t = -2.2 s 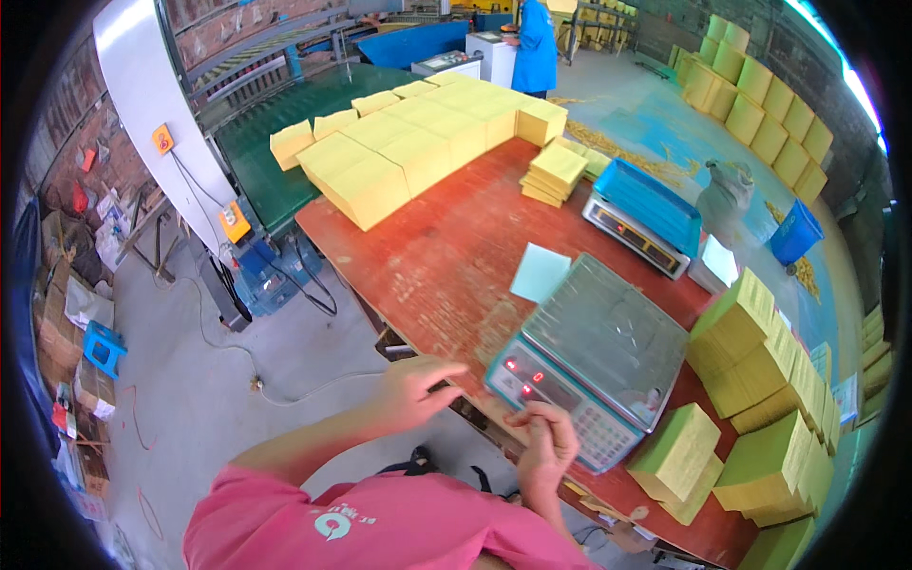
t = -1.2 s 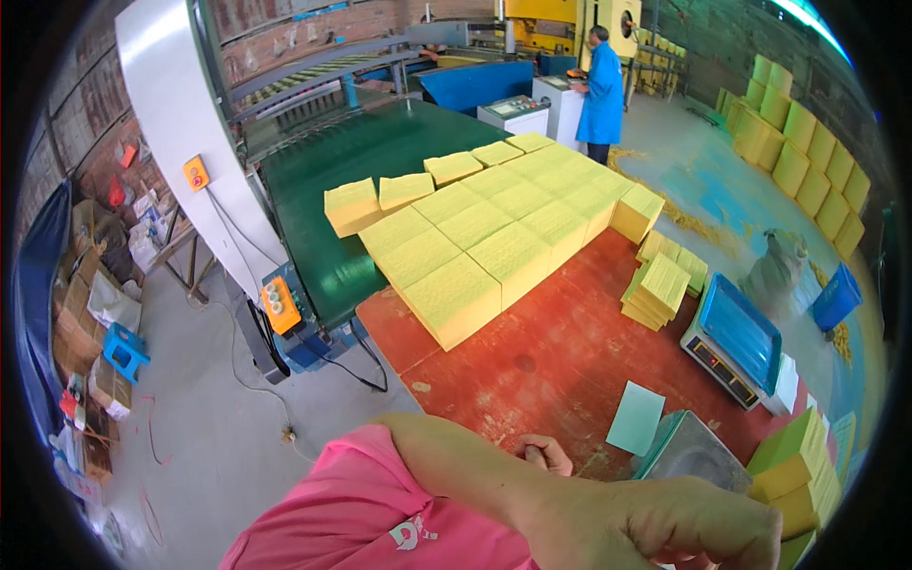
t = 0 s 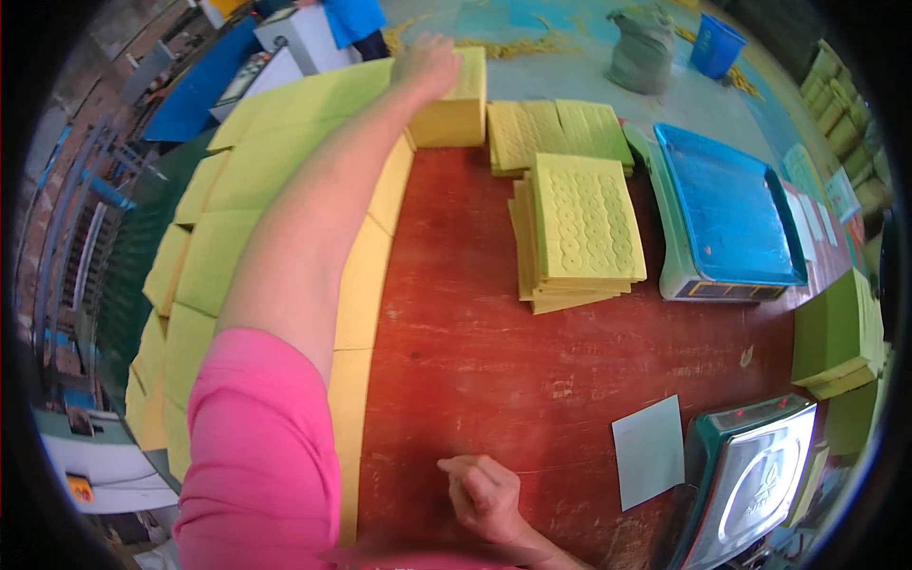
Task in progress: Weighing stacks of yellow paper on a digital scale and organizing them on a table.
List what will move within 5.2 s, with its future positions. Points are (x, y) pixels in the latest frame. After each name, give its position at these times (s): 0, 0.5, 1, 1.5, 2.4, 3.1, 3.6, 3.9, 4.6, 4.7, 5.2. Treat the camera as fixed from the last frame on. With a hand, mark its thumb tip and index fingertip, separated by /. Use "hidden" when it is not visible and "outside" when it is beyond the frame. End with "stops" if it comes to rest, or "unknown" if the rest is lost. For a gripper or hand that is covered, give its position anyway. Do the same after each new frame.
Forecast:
stack of yellow paper: (450, 103) (451, 110) (450, 178) (447, 396) outside (510, 560) outside outside (746, 522) (770, 494) (766, 479)
left hand: (460, 60)/(447, 46) (472, 72)/(463, 68) (470, 128)/(448, 102) (477, 369)/(447, 319) outside outside outside outside (709, 533)/(725, 500) (732, 505)/(750, 479) outside/(663, 566)
right hand: (457, 476)/(448, 466) (450, 486)/(440, 472) (454, 469)/(446, 463) (542, 461)/(538, 458) (549, 555)/(537, 537) outside/(510, 560) outside/(507, 569) outside unknown

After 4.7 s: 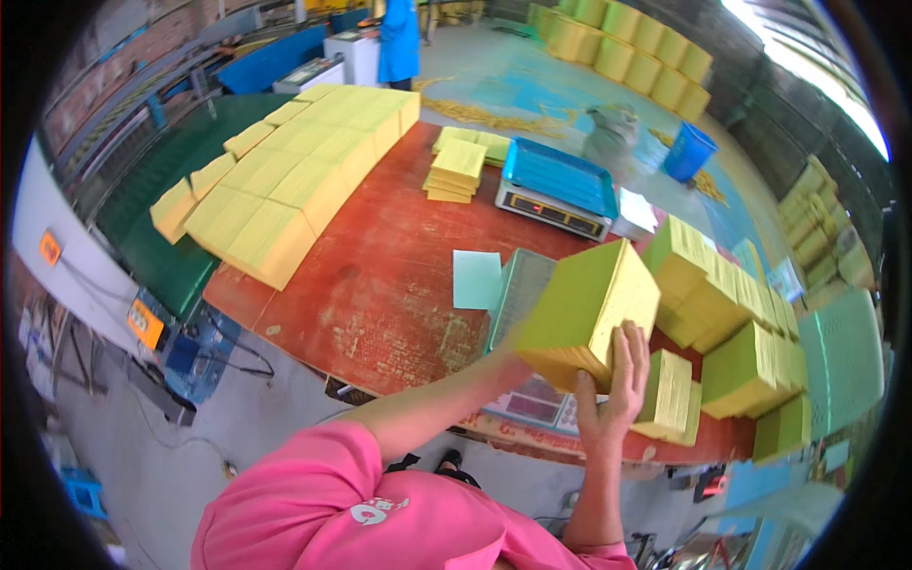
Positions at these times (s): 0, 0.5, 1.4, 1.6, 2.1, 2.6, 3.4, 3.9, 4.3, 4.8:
stack of yellow paper: (271, 245) (271, 245) (285, 243) (284, 244) (287, 248) (371, 334) (364, 353) (347, 346) (353, 357) (354, 336)
left hand: (543, 306)/(565, 306) (473, 323)/(486, 338) (307, 243)/(283, 217) (307, 247)/(284, 219) (307, 257)/(289, 225) (363, 370)/(386, 324) (315, 365)/(351, 368) (317, 364)/(329, 349) (320, 372)/(332, 353) (302, 355)/(329, 350)
right hand: (589, 375)/(618, 332) (592, 350)/(600, 311) (355, 328)/(349, 304) (329, 321)/(322, 300) (340, 334)/(333, 313) (391, 303)/(393, 279) (381, 367)/(390, 333) (363, 371)/(382, 332) (401, 393)/(399, 396) (402, 369)/(403, 355)

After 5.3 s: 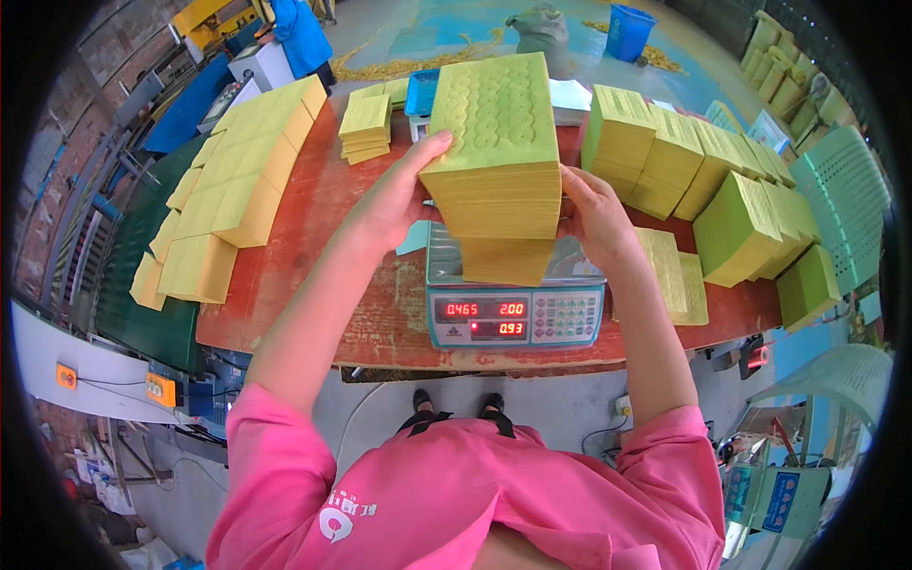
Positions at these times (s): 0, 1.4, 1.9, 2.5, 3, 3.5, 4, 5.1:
stack of yellow paper: (506, 259) (506, 259) (507, 258) (509, 249) (509, 237) stops
stack of yellow paper: (493, 145) (503, 153) (514, 156) (512, 151) (517, 157) stops
left hand: (440, 130)/(462, 145) (450, 136)/(468, 154) (460, 162)/(482, 165) (449, 164)/(474, 166) (371, 301)/(352, 285) (373, 305)/(357, 287) (379, 285)/(380, 271) (513, 140)/(512, 120)
right hand: (559, 168)/(537, 176) (557, 184)/(543, 190) (577, 173)/(557, 166) (563, 193)/(550, 182) (546, 374)/(535, 369) (505, 404)/(495, 399) (481, 438)/(472, 434) (534, 390)/(523, 389)

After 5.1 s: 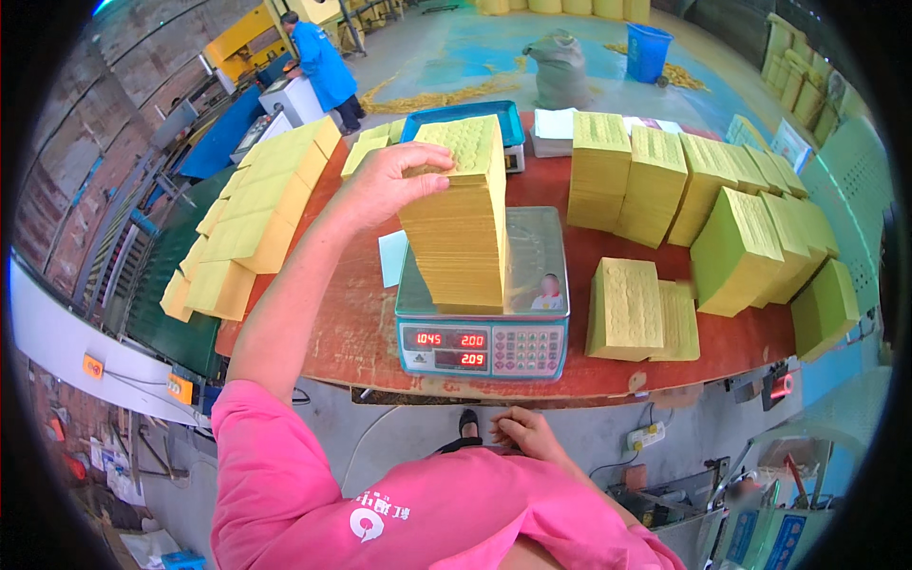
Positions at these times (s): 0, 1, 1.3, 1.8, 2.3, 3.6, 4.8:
thin bunch of yellow paper sheets: (459, 147) (627, 334) (700, 330) (673, 322) (671, 313) (671, 312) hidden
few yellow paper sheets: hidden hidden hidden hidden hidden (448, 155) (673, 320)
left hand: (446, 186)/(450, 165) (573, 398)/(591, 359) (631, 376)/(661, 334) (637, 355)/(654, 334) (642, 350)/(659, 327) (440, 188)/(441, 181) (615, 363)/(633, 334)
right hand: (503, 421)/(493, 419) (647, 372)/(655, 339) (714, 349)/(723, 325) (687, 332)/(692, 309) (688, 333)/(692, 311) (612, 343)/(606, 332) (688, 329)/(686, 308)

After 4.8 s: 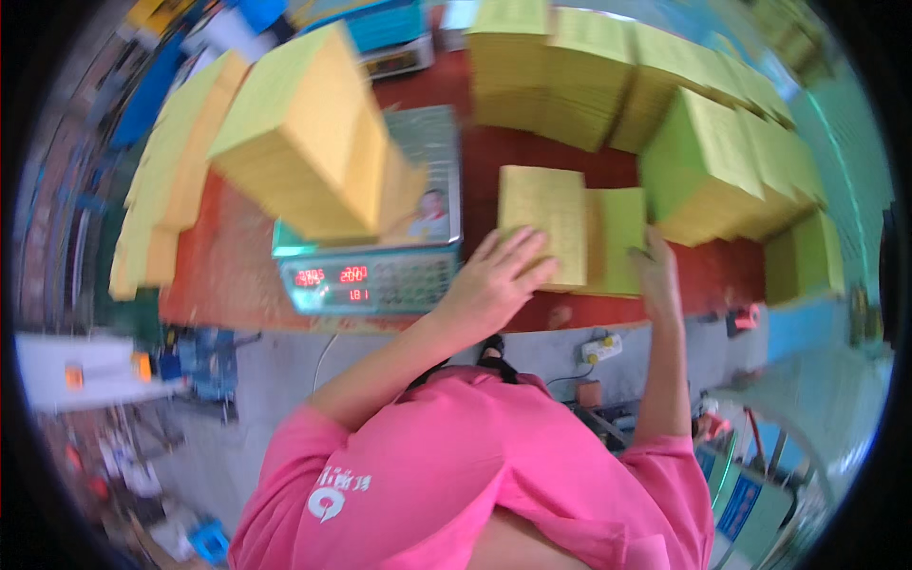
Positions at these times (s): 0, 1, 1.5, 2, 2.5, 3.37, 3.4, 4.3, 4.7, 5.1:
stack of yellow paper: (349, 192) (349, 192) (320, 259) (333, 238) (493, 312) (747, 316) (750, 315) (800, 282) hidden hidden
stack of yellow paper: (289, 121) (289, 121) (284, 163) (275, 171) (396, 264) (784, 271) (787, 269) (827, 263) hidden hidden
left hand: (528, 296)/(550, 262) (242, 132)/(278, 117) (232, 149)/(283, 139) (236, 148)/(279, 139) (314, 228)/(380, 215) (783, 271)/(759, 274) (786, 272)/(761, 274) (795, 289)/(773, 274) (435, 234)/(474, 211) (184, 243)/(191, 236)
right hand: (634, 253)/(634, 228) (416, 102)/(409, 96) (394, 140)/(382, 148) (381, 271)/(388, 262) (506, 345)/(501, 308) (722, 335)/(715, 319) (722, 330)/(713, 316) (740, 321)/(732, 322) (480, 261)/(473, 251) (225, 294)/(219, 293)

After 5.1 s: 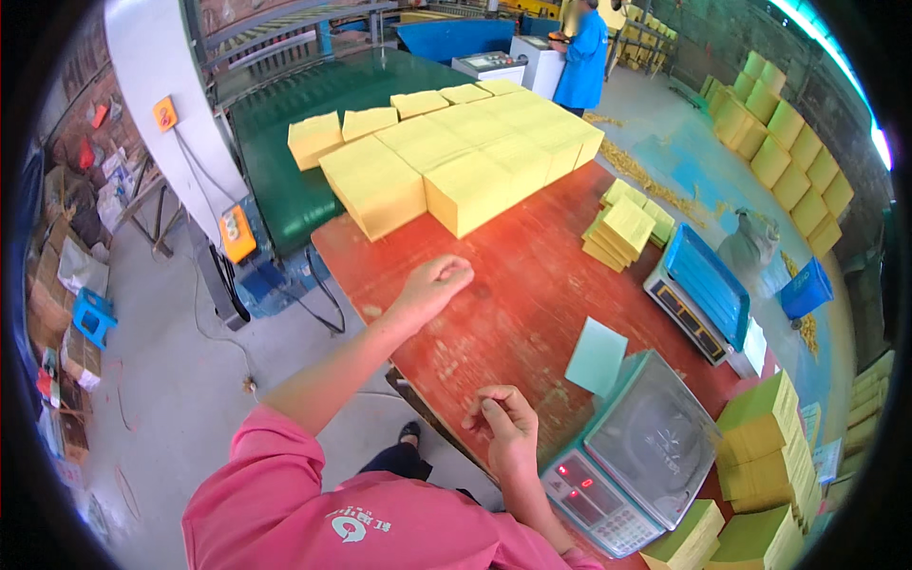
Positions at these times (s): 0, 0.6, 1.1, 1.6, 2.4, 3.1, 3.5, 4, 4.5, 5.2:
stack of yellow paper: (465, 194) (463, 205) (489, 226) (486, 390) (446, 419) (690, 428) (676, 438) stops
stack of yellow paper: (516, 168) (516, 168) (516, 168) (516, 168) (516, 168) (516, 168) (516, 168) (510, 184) (524, 207) (455, 369)
left hand: (468, 275)/(470, 270) (483, 200)/(463, 171) (490, 248)/(479, 202) (460, 429)/(491, 364) (426, 456)/(440, 394) (667, 403)/(692, 422) (574, 328)/(577, 336) (536, 180)/(520, 147) (538, 220)/(543, 184) (411, 373)/(420, 317)
right hand: (488, 402)/(483, 394) (477, 296)/(471, 289) (510, 283)/(505, 276) (546, 408)/(526, 390) (435, 467)/(433, 442) (705, 458)/(723, 441) (674, 475)/(701, 449) (533, 312)/(541, 287) (524, 323)/(531, 301) (479, 391)/(495, 376)

